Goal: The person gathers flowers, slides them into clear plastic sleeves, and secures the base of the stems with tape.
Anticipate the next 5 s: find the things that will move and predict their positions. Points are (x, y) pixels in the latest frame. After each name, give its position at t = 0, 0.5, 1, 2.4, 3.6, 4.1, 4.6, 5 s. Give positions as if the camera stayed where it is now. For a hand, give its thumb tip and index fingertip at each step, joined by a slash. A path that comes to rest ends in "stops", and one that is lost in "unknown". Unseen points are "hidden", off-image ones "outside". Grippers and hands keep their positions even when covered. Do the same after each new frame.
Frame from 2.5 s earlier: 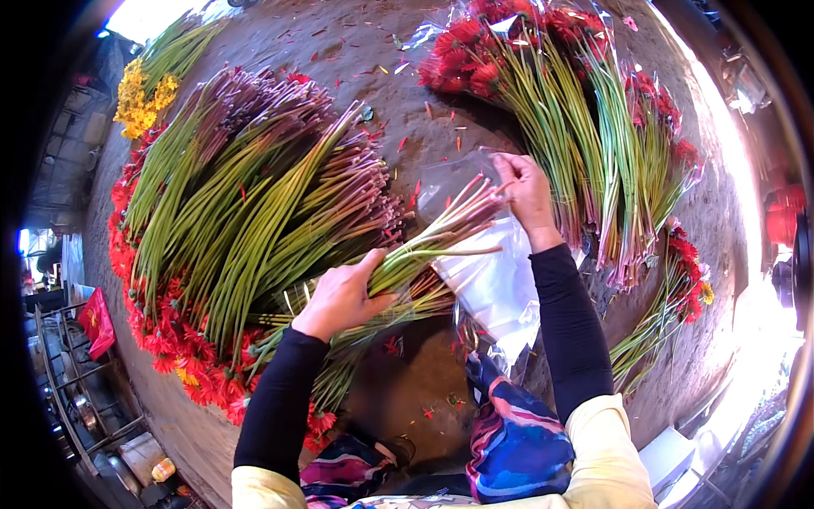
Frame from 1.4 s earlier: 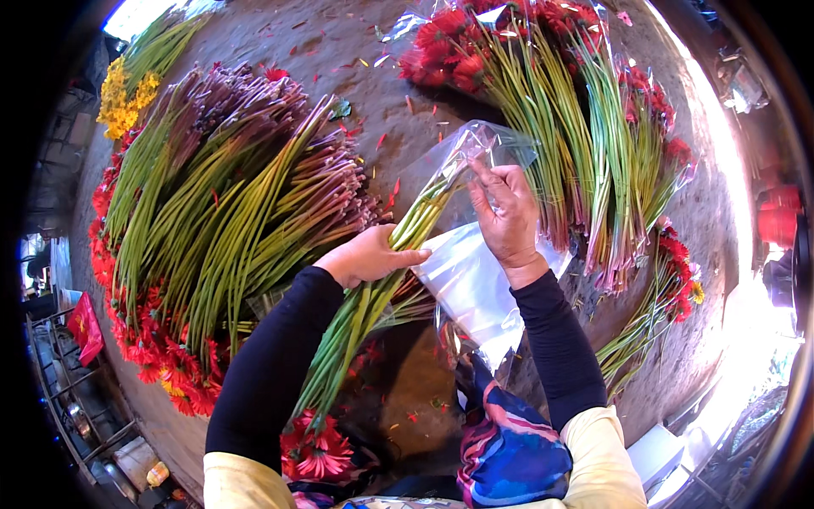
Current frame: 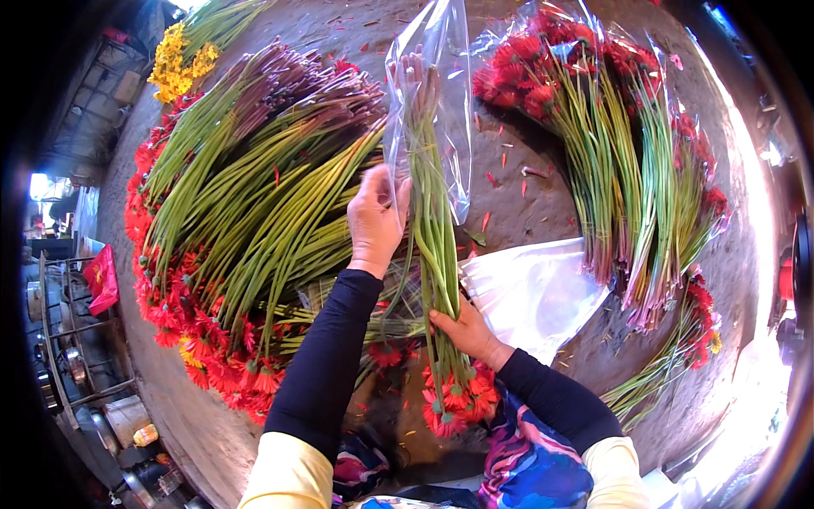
bunch of red gerberas: (439, 267) (463, 247) (447, 276) (464, 254) (433, 267) (438, 281) (457, 299) (434, 321)
clear plastic sleeve: (430, 121) (474, 172) (469, 174) (470, 204) (459, 185) (444, 212) (453, 242) (452, 276)
left hand: (409, 184)/(391, 170) (414, 245)/(424, 241) (404, 250)/(398, 223) (444, 290)/(402, 186) (451, 280)/(451, 248) (452, 268)/(428, 243) (459, 293)/(446, 260) (421, 344)/(427, 310)
right hand: (430, 313)/(429, 295) (451, 274)/(447, 261) (443, 262)/(434, 248) (462, 247)/(451, 234) (525, 187)/(533, 157) (483, 302)/(486, 292) (481, 323)/(477, 314) (495, 244)/(515, 219)

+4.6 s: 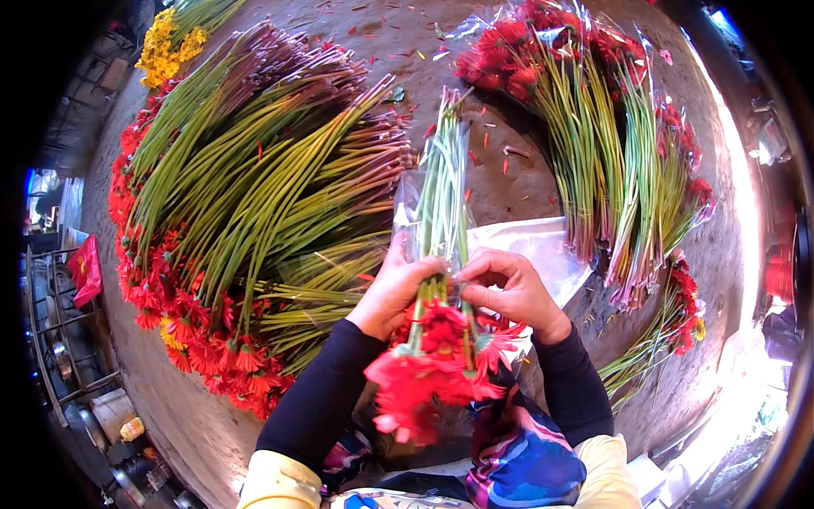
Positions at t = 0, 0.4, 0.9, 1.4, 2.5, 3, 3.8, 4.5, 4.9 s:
bunch of red gerberas: (439, 267) (416, 291) (333, 319) (329, 214) (364, 193) (351, 208) (376, 231) (394, 219) (398, 204)
clear plastic sleeve: (435, 210) (434, 249) (395, 277) (347, 228) (340, 191) (320, 195) (296, 226) (346, 193) (341, 172)
left hand: (441, 262)/(428, 231) (403, 314)/(409, 281) (277, 272)/(348, 253) (299, 220)/(276, 193) (265, 217)/(264, 208) (225, 205)/(236, 203) (176, 231)/(183, 228) (284, 205)/(287, 193) (267, 194)/(264, 181)
right hand: (463, 291)/(459, 282) (477, 219)/(498, 195) (483, 229)/(482, 219) (442, 311)/(448, 272) (491, 289)/(489, 230) (501, 288)/(496, 234) (528, 281)/(530, 273) (478, 296)/(482, 260) (479, 295)/(476, 263)

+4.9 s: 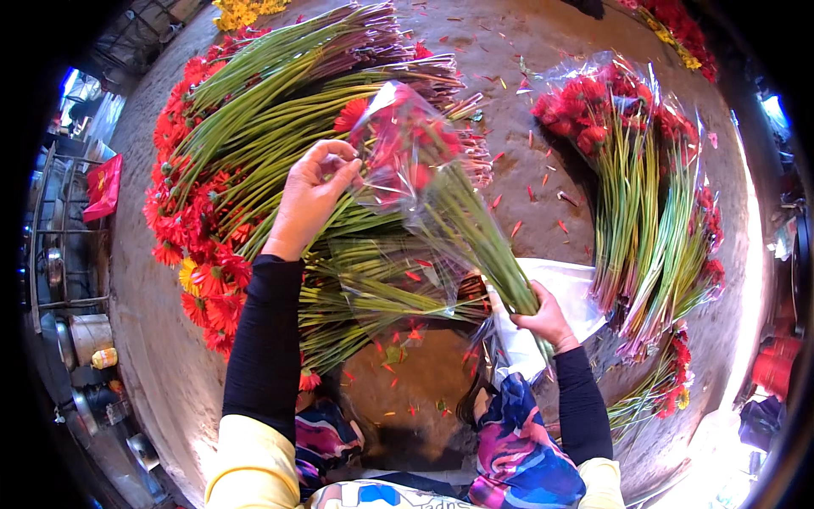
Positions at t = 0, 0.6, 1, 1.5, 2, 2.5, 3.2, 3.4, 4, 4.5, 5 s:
bunch of red gerberas: (458, 216) (472, 205) (488, 212) (503, 213) (509, 221) (477, 243) (507, 237) (493, 239) (489, 232) (480, 233) (458, 257)
clear plastic sleeve: (426, 172) (445, 179) (459, 177) (462, 181) (473, 182) (463, 217) (477, 198) (476, 205) (467, 207) (449, 207) (405, 241)
left hand: (359, 168)/(356, 155) (386, 168)/(385, 155) (407, 197)/(410, 179) (397, 211)/(394, 200) (402, 194)/(402, 197) (428, 198)/(421, 198) (398, 161)/(401, 170) (409, 199)/(400, 200) (417, 231)/(412, 222) (369, 199)/(378, 195) (290, 197)/(323, 209)
right hand: (511, 318)/(513, 289) (503, 285)/(515, 265) (525, 300)/(515, 294) (539, 303)/(517, 297) (545, 310)/(519, 314) (489, 318)/(522, 279) (517, 329)/(518, 301) (514, 316)/(534, 267) (512, 310)/(539, 262) (523, 307)/(553, 264) (548, 296)/(559, 279)

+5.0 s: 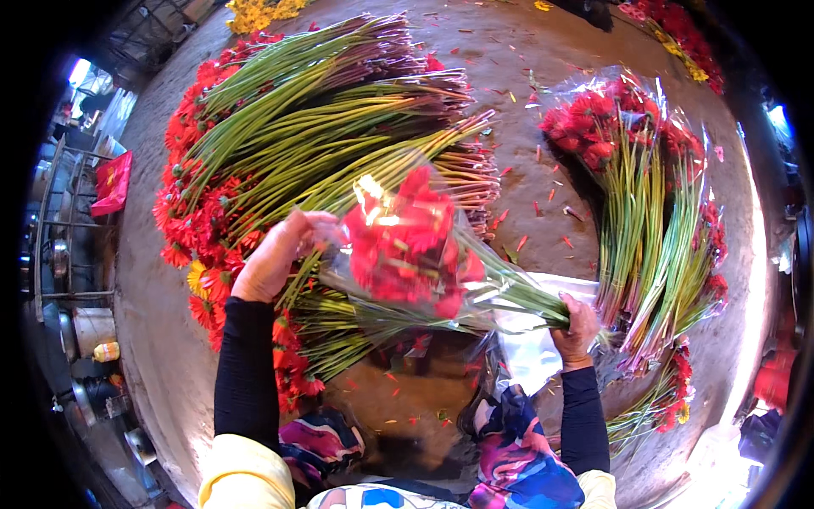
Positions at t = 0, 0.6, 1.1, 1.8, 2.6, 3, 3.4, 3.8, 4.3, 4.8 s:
bunch of red gerberas: (464, 270) (435, 312) (413, 293) (504, 253) (692, 196) (710, 263) (693, 285) stops
clear plastic sleeve: (413, 255) (376, 306) (339, 289) (410, 354) (696, 82) (727, 201) (709, 231) stops
clear plastic sleeve: hidden hidden hidden hidden hidden hidden hidden (508, 336) (525, 341) (507, 347)
left hand: (303, 208)/(334, 220) (340, 223)/(339, 234) (242, 235)/(233, 220) (475, 320)/(489, 282) (662, 350)/(696, 303) (618, 352)/(636, 314) (513, 322)/(521, 300) (495, 329)/(493, 309) (496, 340)/(493, 332) (486, 343)/(486, 336)
right hand: (551, 311)/(562, 294) (535, 323)/(531, 316) (517, 307)/(515, 298) (603, 249)/(631, 195) (663, 325)/(680, 325) (682, 304)/(701, 303) (514, 336)/(525, 326) (516, 328)/(523, 326) (566, 326)/(569, 324) (513, 333)/(516, 329)

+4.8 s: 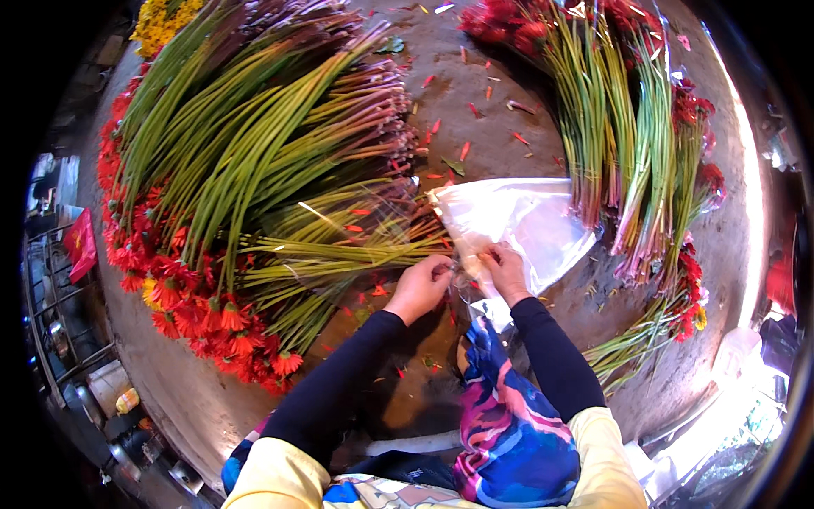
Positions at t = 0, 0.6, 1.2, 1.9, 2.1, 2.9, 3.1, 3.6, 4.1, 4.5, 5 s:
bunch of red gerberas: (254, 146) (254, 146) (254, 146) (323, 155) (337, 204) (419, 185) (453, 195) (477, 190) (466, 180) (473, 177) (472, 189)
clear plastic sleeve: (477, 274) (451, 232) (452, 169) (480, 197) (489, 192) (513, 88) (529, 70) (542, 83) (524, 52) (505, 104) (493, 151)
left hand: (449, 273)/(448, 265) (450, 257)/(411, 192) (367, 159)/(367, 137) (359, 156)/(353, 104) (382, 200)/(385, 154) (483, 141)/(470, 114) (520, 140)/(501, 100) (467, 131)/(445, 84) (487, 99)/(495, 81) (441, 200)/(454, 184) (419, 198)/(419, 143)
right hand: (483, 255)/(485, 250) (493, 202)/(486, 200) (537, 115)/(546, 111) (506, 117)/(504, 117) (526, 119)/(519, 115) (464, 229)/(489, 190) (409, 272)/(413, 233) (434, 244)/(424, 244) (432, 231)/(420, 237) (460, 195)/(453, 190) (467, 184)/(462, 182)

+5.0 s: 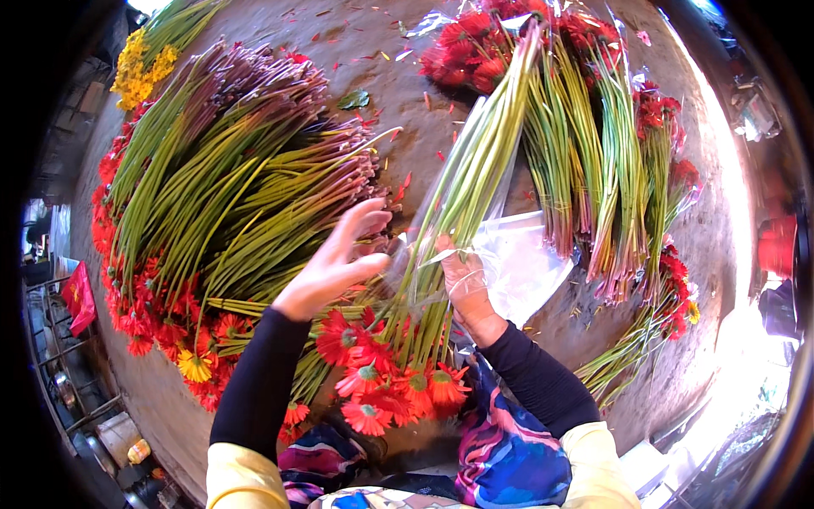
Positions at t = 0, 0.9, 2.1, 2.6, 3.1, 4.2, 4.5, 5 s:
bunch of red gerberas: (445, 242) (401, 270) (390, 281) (323, 306) (328, 224) (363, 233) (364, 225) (334, 243)
clear plastic sleeve: (460, 204) (418, 209) (397, 280) (339, 297) (361, 248) (375, 263) (354, 265) (305, 257)
left hand: (392, 270)/(388, 211) (396, 246)/(416, 262) (380, 351)/(380, 299) (266, 323)/(271, 273) (279, 287)/(246, 266) (275, 307)/(277, 288) (282, 287)/(282, 289) (216, 264)/(221, 260)
right hand: (439, 241)/(436, 236) (464, 223)/(477, 213) (477, 220)/(466, 165) (458, 222)/(466, 195) (436, 327)/(440, 297) (461, 345)/(460, 328) (468, 351)/(463, 331) (473, 317)/(477, 302)

